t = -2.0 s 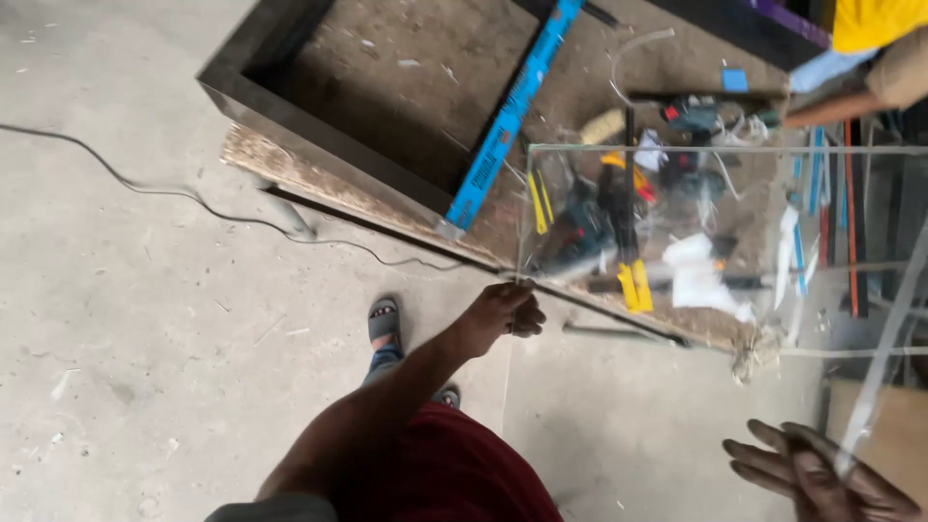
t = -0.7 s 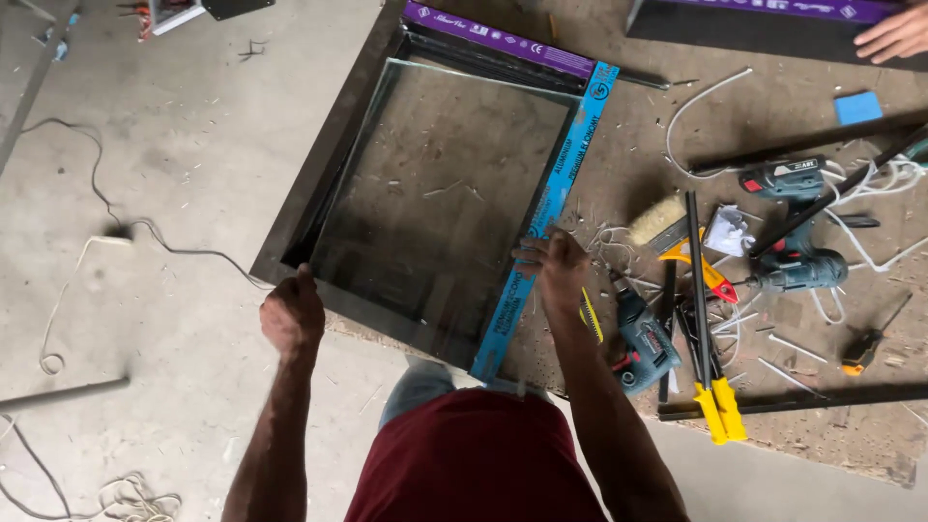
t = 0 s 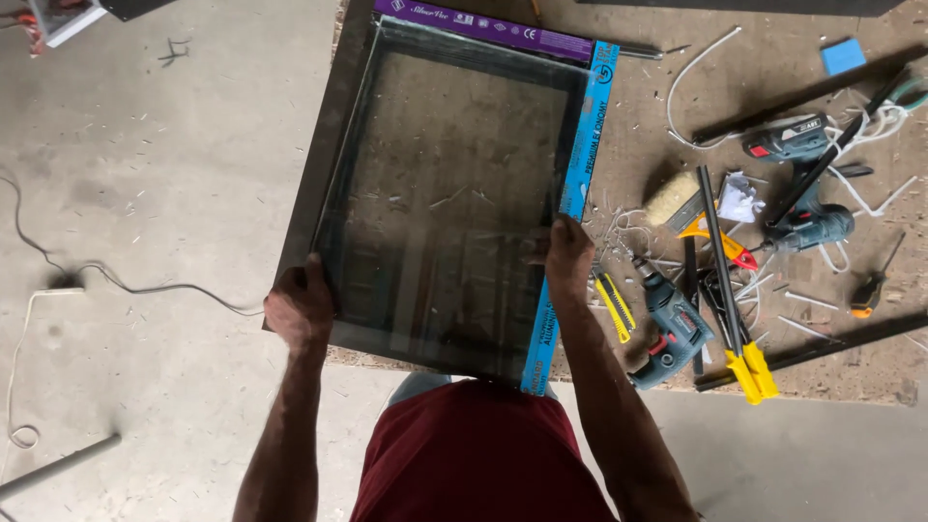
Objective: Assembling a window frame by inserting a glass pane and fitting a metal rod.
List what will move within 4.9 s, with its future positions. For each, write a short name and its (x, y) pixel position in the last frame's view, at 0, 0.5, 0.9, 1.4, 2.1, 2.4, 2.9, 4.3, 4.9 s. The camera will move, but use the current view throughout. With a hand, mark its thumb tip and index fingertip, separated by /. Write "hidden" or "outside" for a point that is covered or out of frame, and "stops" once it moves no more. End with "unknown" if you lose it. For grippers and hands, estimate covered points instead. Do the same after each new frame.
clear glass pane: (450, 200) (446, 197) (446, 197) (444, 187) (434, 189) (429, 193) (437, 195) (433, 187) (432, 176)
left hand: (314, 254)/(313, 283) (310, 242)/(310, 267) (312, 238)/(313, 262) (317, 238)/(324, 260) (311, 238)/(319, 261) (314, 237)/(322, 262) (333, 269)/(321, 267) (391, 274)/(388, 250) (396, 286)/(383, 245)
right hand: (546, 223)/(540, 217) (537, 211)/(532, 208) (545, 211)/(543, 210) (522, 207)/(536, 205) (504, 242)/(529, 223) (443, 349)/(454, 299) (467, 340)/(455, 321) (472, 317)/(462, 307) (470, 313)/(459, 304)

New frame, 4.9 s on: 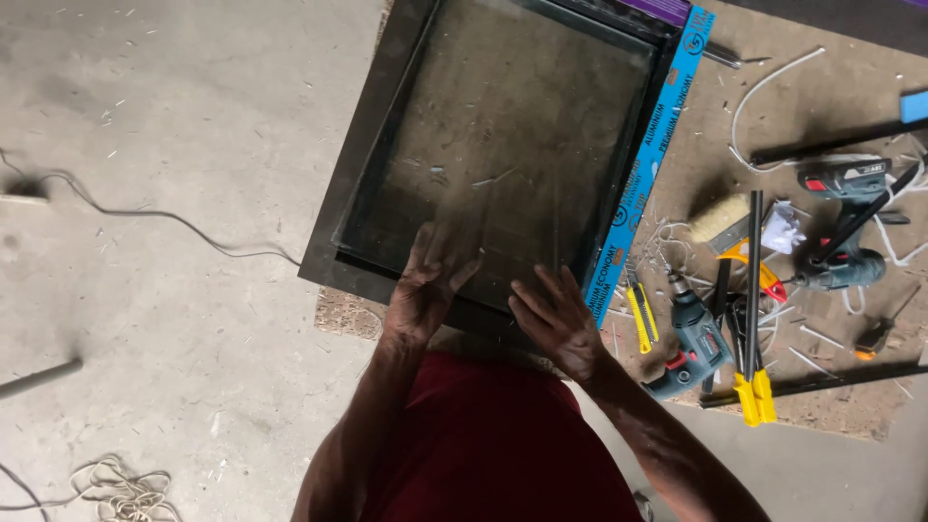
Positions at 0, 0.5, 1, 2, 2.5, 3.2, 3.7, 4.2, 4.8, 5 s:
clear glass pane: (500, 157) (499, 145) (503, 147) (502, 147) (504, 140) (477, 146) (473, 138) (474, 119) (492, 136) (492, 131)
black aluminum window frame with blue and purple tape: (505, 157) (505, 157) (505, 157) (498, 155) (502, 149) (471, 154) (464, 142) (449, 123) (480, 135) (485, 132)
left hand: (442, 269)/(430, 222) (445, 256)/(433, 212) (450, 257)/(442, 241) (362, 284)/(403, 288) (424, 264)/(387, 271) (268, 232)/(300, 227) (287, 236)/(361, 207) (359, 263)/(352, 180) (341, 218)/(385, 189) (343, 224)/(390, 199)
right hand: (517, 310)/(509, 299) (521, 297)/(510, 287) (512, 298)/(511, 279) (510, 296)/(512, 284) (511, 294)/(514, 284) (499, 285)/(499, 274) (565, 266)/(558, 238) (514, 277)/(511, 256) (592, 310)/(627, 311) (611, 293)/(587, 291)

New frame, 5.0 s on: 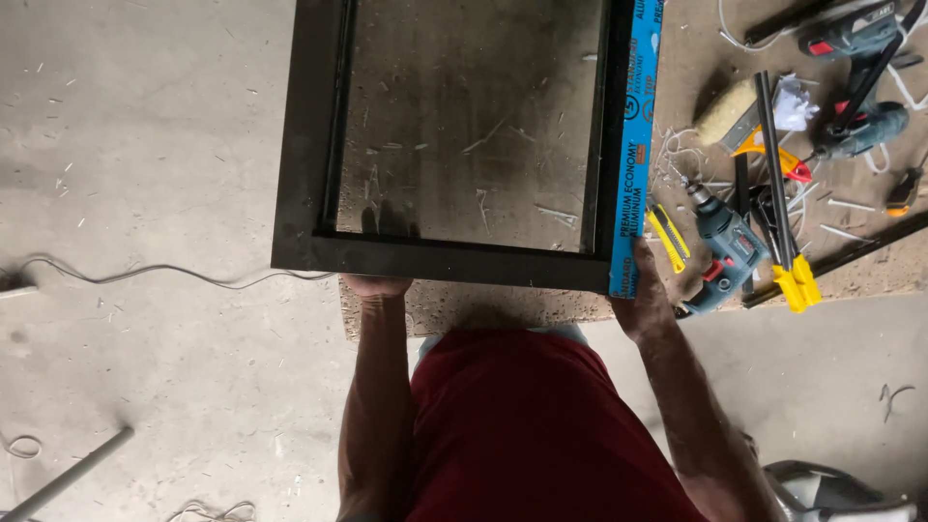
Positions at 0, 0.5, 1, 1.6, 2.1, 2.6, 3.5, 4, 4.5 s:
clear glass pane: (471, 90) (471, 98) (475, 107) (474, 112) (471, 113) (475, 161) (480, 154) (473, 152) (474, 164)
black aluminum window frame with blue and purple tape: (468, 94) (467, 102) (474, 111) (471, 111) (468, 108) (473, 155) (479, 154) (473, 152) (480, 163)
left hand: (344, 235)/(383, 194) (323, 251)/(369, 215) (347, 266)/(365, 255) (347, 216)/(262, 196) (348, 191)/(315, 173) (364, 262)/(334, 246) (376, 254)/(336, 240) (377, 317)/(343, 293) (369, 323)/(344, 275)
right hand: (638, 227)/(612, 232) (623, 247)/(600, 240) (596, 265)/(591, 272) (571, 245)/(612, 226) (579, 218)/(606, 203) (595, 257)/(620, 240) (595, 251)/(625, 236) (623, 303)/(613, 306) (527, 371)/(526, 353)

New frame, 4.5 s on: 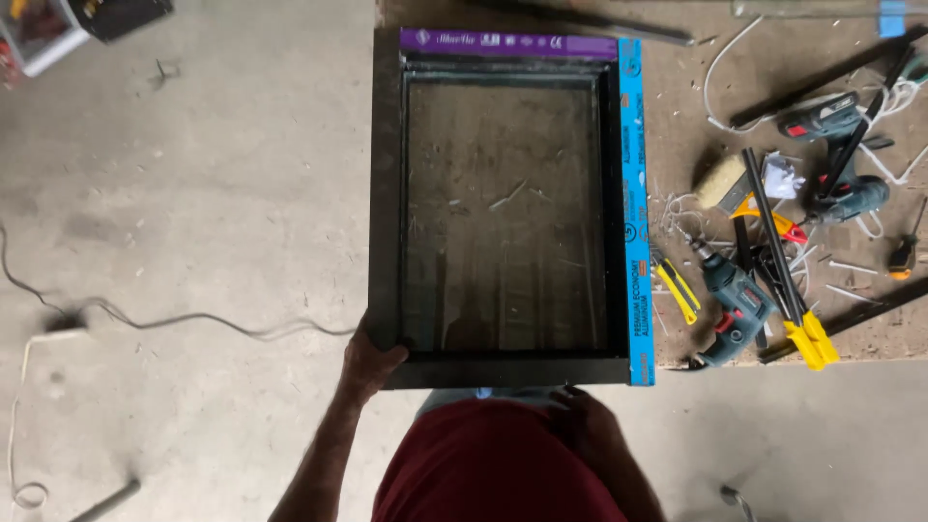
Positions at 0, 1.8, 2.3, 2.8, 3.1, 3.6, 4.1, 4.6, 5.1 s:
clear glass pane: (503, 210) (514, 220) (513, 209) (519, 203) (516, 195) (515, 199) stops
black aluminum window frame with blue and purple tape: (508, 210) (508, 232) (496, 229) (513, 225) (521, 216) (530, 217) (507, 220) stops
right hand: (549, 413)/(548, 396) (561, 195)/(538, 163) (573, 187)/(553, 148) (574, 181)/(553, 144) (563, 187)/(539, 151) (496, 201)/(460, 171) (553, 207)/(530, 171) (554, 208)/(531, 172) (525, 265)/(502, 247)

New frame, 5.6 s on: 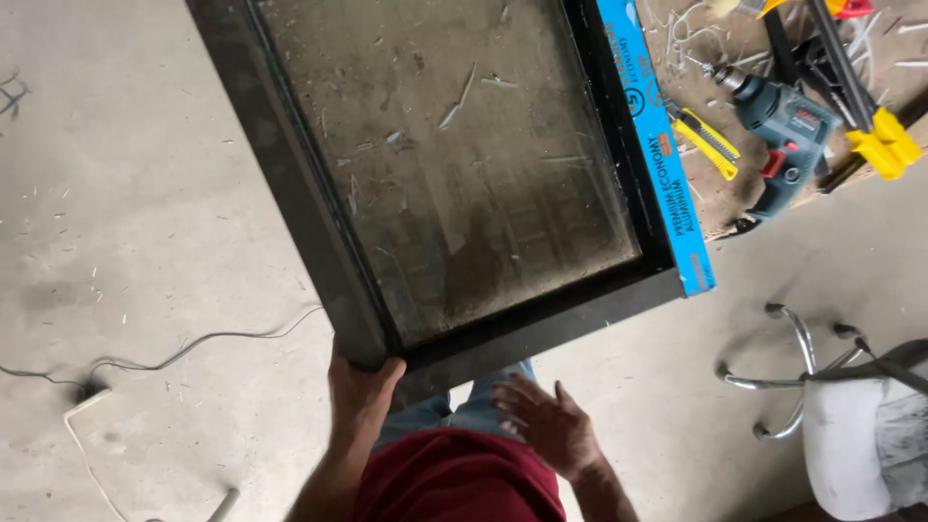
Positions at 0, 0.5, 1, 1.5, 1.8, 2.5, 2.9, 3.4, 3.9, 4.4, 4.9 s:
clear glass pane: (442, 130) (428, 150) (458, 127) (466, 119) (467, 130) (476, 145) (474, 172) (460, 161) stops
black aluminum window frame with blue and purple tape: (447, 138) (464, 157) stops
paintbrush with yellow handle: (768, 6) (768, 6) (768, 6) (768, 6) (768, 6) (768, 6) (768, 6) (768, 6) (768, 6) (768, 6) outside
left hand: (397, 360)/(373, 333) (398, 325)/(312, 291) (491, 208)/(432, 138) (491, 207)/(433, 139) (492, 204)/(432, 138) (488, 172)/(432, 133) (478, 170)/(421, 138) (549, 306)/(540, 276) (486, 337)/(451, 317) (588, 288)/(560, 268) (646, 274)/(620, 252)
right hand: (557, 380)/(508, 375) (553, 275)/(562, 245) (508, 92)/(527, 33) (507, 91)/(528, 34) (506, 93)/(531, 36) (514, 95)/(539, 39) (558, 199)/(553, 137) (539, 283)/(518, 263) (807, 104)/(796, 97) outside (801, 13)/outside

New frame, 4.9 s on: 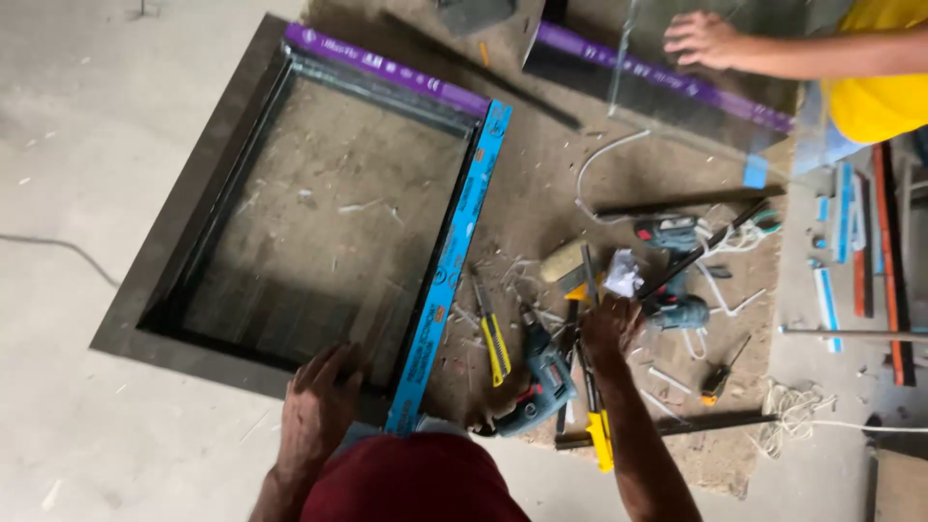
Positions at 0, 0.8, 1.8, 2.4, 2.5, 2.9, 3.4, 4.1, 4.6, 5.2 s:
paintbrush with yellow handle: (577, 280) (631, 214) (426, 134) (297, 236) (320, 98) (256, 281) (265, 295) (246, 190) (328, 75) (316, 208)
left hand: (358, 372)/(352, 344) (339, 345)/(317, 320) (322, 348)/(299, 334) (305, 349)/(284, 333) (308, 349)/(286, 333) (323, 352)/(299, 331) (312, 361)/(302, 349) (176, 340)/(112, 328) (166, 337)/(112, 327) (187, 328)/(115, 321)
right hand: (590, 309)/(604, 294) (643, 242)/(662, 235) (458, 161)/(461, 161) (338, 220)/(331, 209) (358, 127)/(357, 115) (292, 244)/(296, 233) (295, 277)/(285, 274) (296, 198)/(289, 188) (348, 78)/(344, 67) (356, 244)/(339, 234)

